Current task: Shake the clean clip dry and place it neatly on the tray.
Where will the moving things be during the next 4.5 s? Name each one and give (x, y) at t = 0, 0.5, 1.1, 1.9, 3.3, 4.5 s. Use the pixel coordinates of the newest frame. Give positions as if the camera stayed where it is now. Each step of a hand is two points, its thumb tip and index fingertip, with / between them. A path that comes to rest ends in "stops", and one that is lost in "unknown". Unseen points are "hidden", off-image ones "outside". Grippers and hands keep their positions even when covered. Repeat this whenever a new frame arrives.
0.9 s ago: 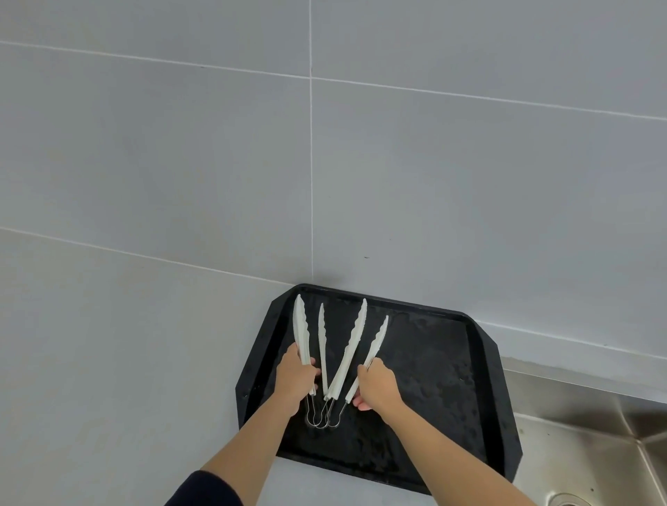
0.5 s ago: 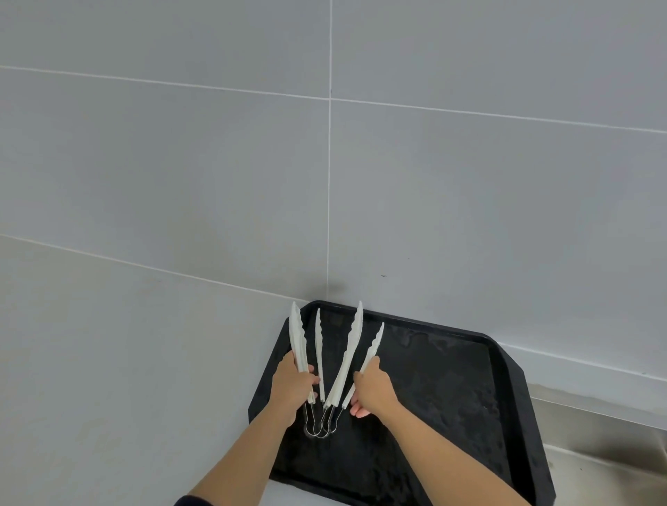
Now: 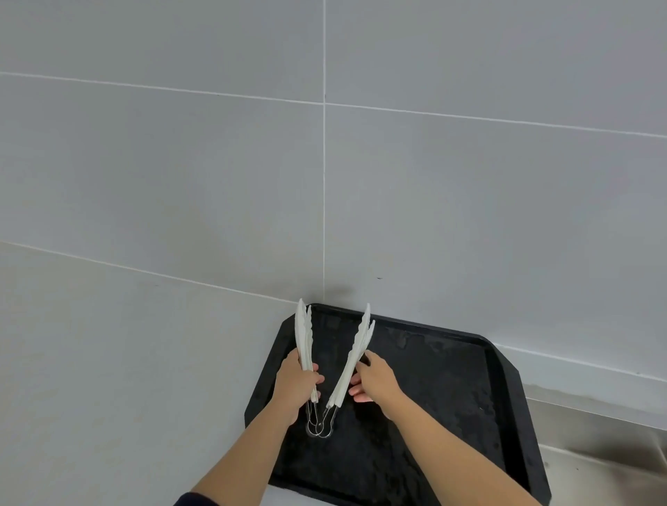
white tongs with wire spring: (327, 367) (398, 368) (439, 394) (452, 397) (460, 399) (460, 399)
white tongs with wire spring: (326, 369) (397, 371) (439, 396) (443, 397) (393, 405) (391, 429)
left hand: (321, 380)/(310, 351) (394, 378)/(376, 345) (426, 391)/(418, 384) (426, 384)/(423, 389) (379, 368)/(374, 391) (365, 431)/(366, 398)
right hand: (358, 364)/(354, 353) (407, 376)/(411, 369) (451, 396)/(452, 406) (480, 384)/(478, 398) (425, 437)/(438, 448) (447, 468)/(428, 448)

